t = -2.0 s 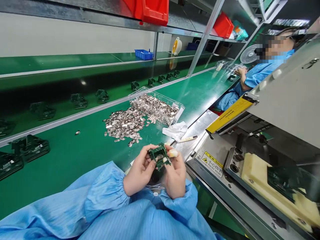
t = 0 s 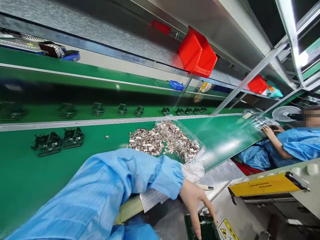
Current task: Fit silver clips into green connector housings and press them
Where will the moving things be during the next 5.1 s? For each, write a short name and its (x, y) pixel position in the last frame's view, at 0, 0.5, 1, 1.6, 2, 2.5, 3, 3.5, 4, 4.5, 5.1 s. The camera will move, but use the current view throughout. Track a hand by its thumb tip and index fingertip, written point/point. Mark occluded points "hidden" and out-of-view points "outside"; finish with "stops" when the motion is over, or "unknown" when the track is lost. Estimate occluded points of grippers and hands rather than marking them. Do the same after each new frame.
green connector housing: (202, 227) (153, 108) stops
green connector housing: (139, 111) (139, 111) (139, 111) (139, 111) (114, 160) (155, 187) (154, 191) (151, 198) (151, 204) (158, 180) (160, 181)
left hand: (204, 221)/(212, 205) (159, 109)/(154, 104) (147, 108)/(144, 107) (99, 167)/(97, 140) (116, 162)/(117, 146) (157, 189)/(157, 169) (152, 183)/(156, 174) (154, 192)/(156, 182) (160, 209)/(163, 195) (169, 188)/(169, 175) (169, 185)/(168, 173)

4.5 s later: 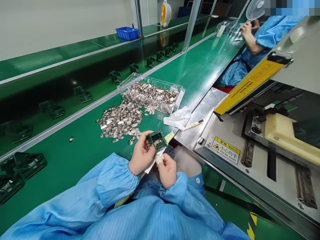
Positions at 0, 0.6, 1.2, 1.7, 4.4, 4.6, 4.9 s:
green connector housing: hidden (291, 159) (291, 159) (291, 159) (111, 65) (113, 77) (116, 77)
green connector housing: (157, 141) (159, 140) (164, 142) (170, 147) hidden hidden hidden
green connector housing: (82, 94) (82, 94) (82, 94) (82, 94) (82, 94) (82, 94) (91, 112)
left hand: (159, 143)/(155, 133) (158, 142)/(154, 132) (155, 144)/(154, 135) (156, 151)/(158, 141) (119, 70)/(109, 65) (118, 78)/(108, 74) (102, 81)/(98, 79)
right hand: (156, 157)/(157, 163) (164, 167)/(162, 167) (168, 148)/(165, 146) (160, 148)/(164, 138) unknown

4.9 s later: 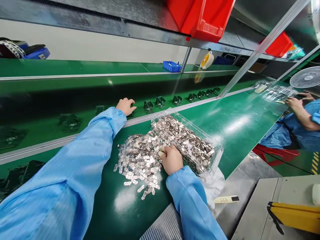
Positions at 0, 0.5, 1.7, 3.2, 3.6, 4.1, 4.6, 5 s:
green connector housing: (121, 130) (115, 214) outside (180, 222) (181, 219) (178, 217) (180, 228) outside
left hand: (137, 107)/(134, 103) (128, 230)/(127, 194) outside/(156, 239) (181, 235)/(181, 212) (180, 232)/(182, 211) (179, 231)/(178, 209) (178, 238)/(178, 216) outside/(182, 226)
right hand: (165, 154)/(162, 154) (164, 157)/(163, 156) outside outside outside outside outside outside

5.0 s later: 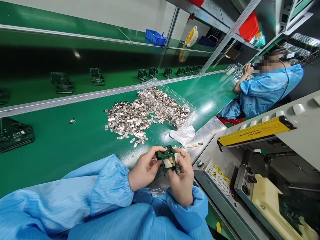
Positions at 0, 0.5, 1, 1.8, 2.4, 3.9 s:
green connector housing: (298, 215) (298, 215) (298, 215) (193, 178) (201, 187) (135, 72)
green connector housing: (168, 160) (169, 163) outside (301, 216) (307, 222) hidden
left hand: (162, 161)/(166, 152) (167, 166)/(168, 154) (269, 230)/(277, 198) (199, 186)/(202, 168) (203, 199)/(211, 181) (139, 78)/(131, 69)
right hand: (168, 163)/(169, 162) (170, 167)/(176, 164) outside (302, 226)/outside (307, 228)/outside unknown

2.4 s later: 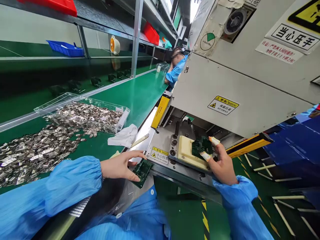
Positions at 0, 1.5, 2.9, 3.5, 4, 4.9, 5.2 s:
green connector housing: (142, 171) (29, 93) (22, 93) stops
green connector housing: outside outside outside (63, 201) (65, 201) (76, 206) (81, 206)
left hand: (139, 181)/(148, 161) (37, 97)/(16, 89) outside (63, 213)/(54, 191) (50, 209)/(57, 193) (62, 213)/(67, 197) (70, 213)/(72, 198)

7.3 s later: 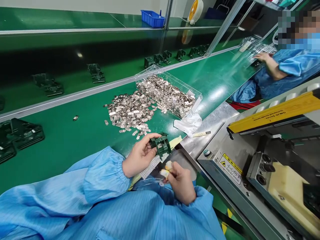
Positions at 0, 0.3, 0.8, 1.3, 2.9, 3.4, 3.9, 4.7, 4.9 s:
green connector housing: (312, 200) (312, 200) (312, 200) (312, 200) (212, 171) (196, 105) (133, 63) (129, 59) (129, 59)
green connector housing: (161, 145) (160, 147) (163, 151) (163, 157) outside hidden hidden hidden hidden
green connector housing: (96, 73) (96, 73) (96, 73) (96, 73) (96, 73) (96, 73) (96, 73) (119, 125) (114, 148)
left hand: (158, 149)/(161, 138) (160, 151)/(161, 140) (159, 154)/(163, 143) (160, 157)/(163, 145) (212, 184)/(218, 163) (186, 118)/(196, 99) (139, 67)/(129, 60) (131, 126)/(125, 109) (126, 158)/(115, 132)
right hand: (167, 173)/(167, 175) (175, 167)/(170, 164) (164, 154)/(163, 152) (167, 160)/(171, 145) unknown

